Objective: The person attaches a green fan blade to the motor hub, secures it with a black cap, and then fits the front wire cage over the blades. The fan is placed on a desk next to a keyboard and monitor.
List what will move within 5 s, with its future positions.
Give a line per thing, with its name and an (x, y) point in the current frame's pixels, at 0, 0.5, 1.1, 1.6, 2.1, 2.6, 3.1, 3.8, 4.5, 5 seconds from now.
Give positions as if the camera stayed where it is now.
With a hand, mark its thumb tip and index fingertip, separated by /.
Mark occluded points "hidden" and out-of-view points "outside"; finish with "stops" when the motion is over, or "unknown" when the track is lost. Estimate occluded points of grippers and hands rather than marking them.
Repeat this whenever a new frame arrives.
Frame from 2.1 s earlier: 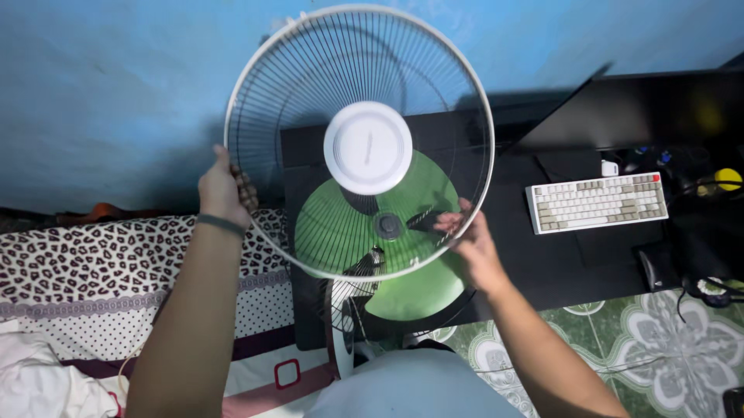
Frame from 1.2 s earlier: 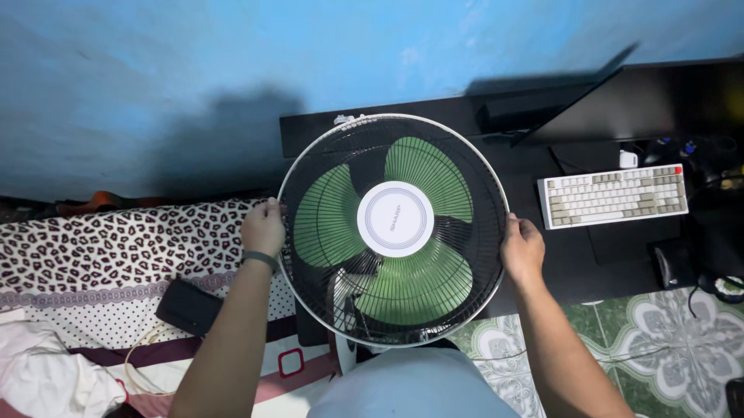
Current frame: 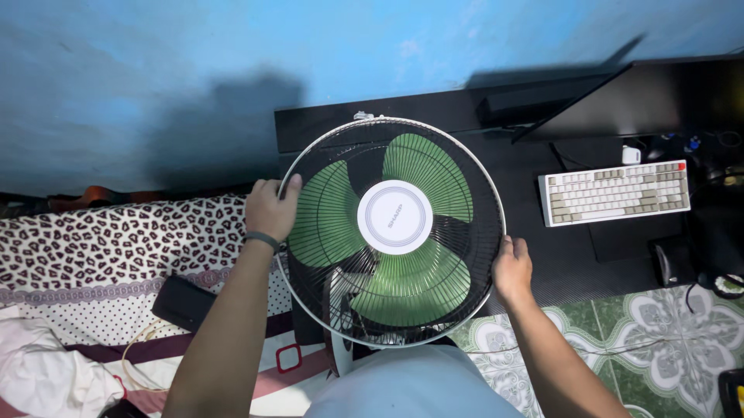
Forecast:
left hand: (298, 178)/(286, 190) (309, 182)/(284, 190) (277, 186)/(278, 194) (270, 185)/(277, 190) (274, 193)/(282, 195) (278, 194)/(283, 198) (276, 194)/(279, 199) (269, 197)/(275, 203) (272, 194)/(273, 200) (272, 194)/(280, 198)

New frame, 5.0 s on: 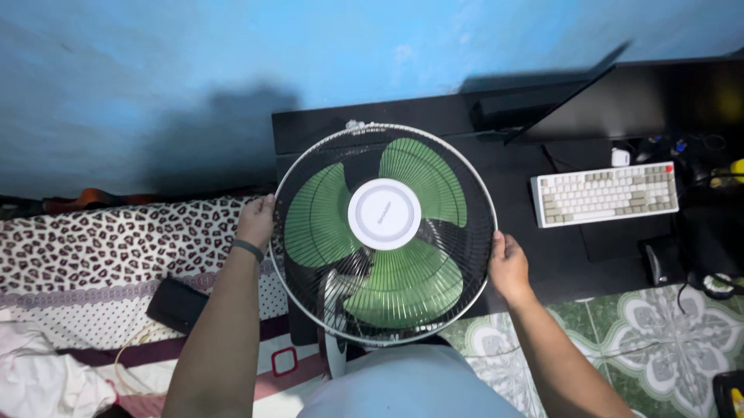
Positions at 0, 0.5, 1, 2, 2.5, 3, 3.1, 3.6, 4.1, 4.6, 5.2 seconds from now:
white-rimmed front wire fan cage: (384, 217) (386, 213) (385, 213) (383, 211) (387, 216) (390, 221) (389, 223) (389, 228) (395, 232) (401, 236) (413, 240)
electric fan with green blades: (379, 235) (379, 235) (379, 235) (379, 235) (379, 235) (379, 235) (379, 235) (379, 235) (379, 235) (388, 234) (395, 229)
left hand: (270, 195)/(279, 198) (272, 194)/(272, 200) (270, 194)/(279, 205) (270, 189)/(274, 197) (275, 196)/(275, 200) (274, 200)/(281, 202) (274, 204)/(279, 204) (274, 202)/(280, 200) (280, 200)/(288, 198) (303, 206)/(284, 188) (316, 230)/(276, 170)
right hand: (498, 230)/(492, 238) (503, 232)/(491, 239) (499, 229)/(488, 241) (498, 220)/(502, 219) (491, 182)/(494, 187) (470, 161)/(464, 176) (469, 161)/(461, 176) (477, 167)/(467, 174) (482, 169)/(470, 182) (478, 185)/(480, 182) (499, 217)/(518, 160)

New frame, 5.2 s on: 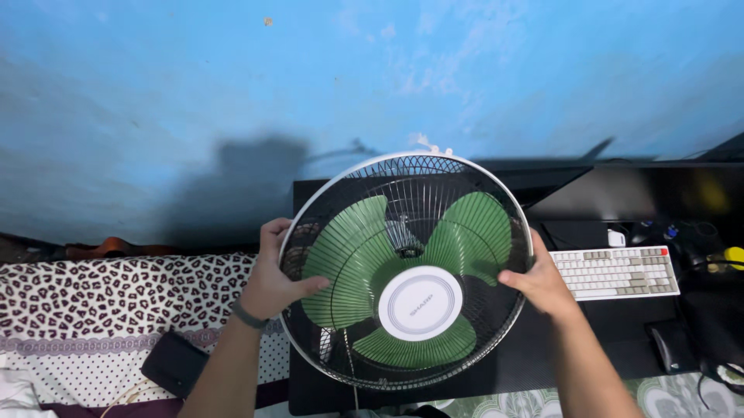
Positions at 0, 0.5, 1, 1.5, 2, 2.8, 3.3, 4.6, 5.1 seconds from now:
white-rimmed front wire fan cage: (417, 295) (419, 306) (411, 310) (400, 295) (397, 293) (402, 297) (401, 300) (409, 294) (417, 243)
electric fan with green blades: (408, 281) (413, 290) (408, 294) (397, 295) (390, 287) stops
left hand: (327, 280)/(294, 222) (326, 292)/(304, 221) (303, 242)/(310, 235) (300, 232)/(304, 237) (297, 232)/(295, 238) (298, 224)/(305, 240) (295, 228)/(297, 246) (285, 234)/(293, 245) (277, 247)/(291, 251)
right hand: (498, 277)/(513, 224) (506, 280)/(520, 235) (498, 264)/(499, 244) (481, 239)/(472, 243) (481, 237)/(471, 242) (488, 231)/(478, 244) (493, 228)/(488, 243) (511, 204)/(509, 223) (531, 194)/(525, 211)

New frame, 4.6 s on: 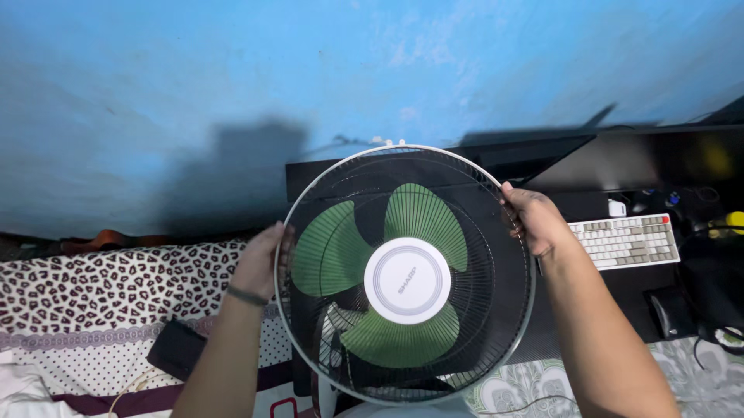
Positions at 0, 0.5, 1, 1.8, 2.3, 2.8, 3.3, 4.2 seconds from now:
white-rimmed front wire fan cage: (407, 279) (412, 227) (419, 202) (411, 184) (412, 176) (394, 183) (385, 195) (412, 246)
left hand: (279, 224)/(288, 235) (272, 237)/(285, 241) (264, 203)/(277, 219) (273, 244)/(288, 253) (256, 239)/(274, 248) (247, 253)/(268, 254) (240, 232)/(257, 227) (262, 172)/(275, 181)
right hand: (506, 184)/(505, 203) (527, 173)/(521, 190) (535, 160)/(527, 178) (538, 164)/(528, 186) (546, 174)/(522, 177) (542, 210)/(522, 226) (545, 209)/(525, 227) (565, 197)/(550, 222)

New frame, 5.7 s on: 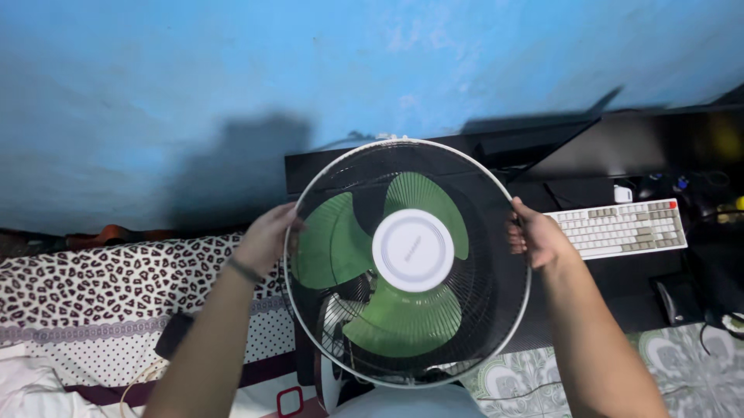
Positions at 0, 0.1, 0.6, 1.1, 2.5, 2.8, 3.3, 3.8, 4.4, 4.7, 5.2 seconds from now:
white-rimmed front wire fan cage: (412, 252) (408, 245) (399, 244) (392, 247) (392, 247) (391, 244) (391, 246) (387, 243) (388, 233) (387, 232) (391, 236)
left hand: (294, 209)/(307, 205) (291, 223)/(295, 213) (321, 240)/(288, 224) (318, 237)/(297, 230) (277, 241)/(286, 240) (275, 243)/(285, 242) (276, 288)/(277, 290) (309, 338)/(310, 337) (307, 326)/(306, 324) (308, 325)/(308, 321) (310, 327)/(311, 320)
right hand: (516, 200)/(518, 219) (508, 197)/(510, 217) (495, 200)/(492, 205) (487, 207)/(482, 210) (491, 214)/(480, 224) (490, 213)/(480, 220) (505, 256)/(497, 260) (492, 307)/(485, 303) (487, 299)/(479, 297) stops

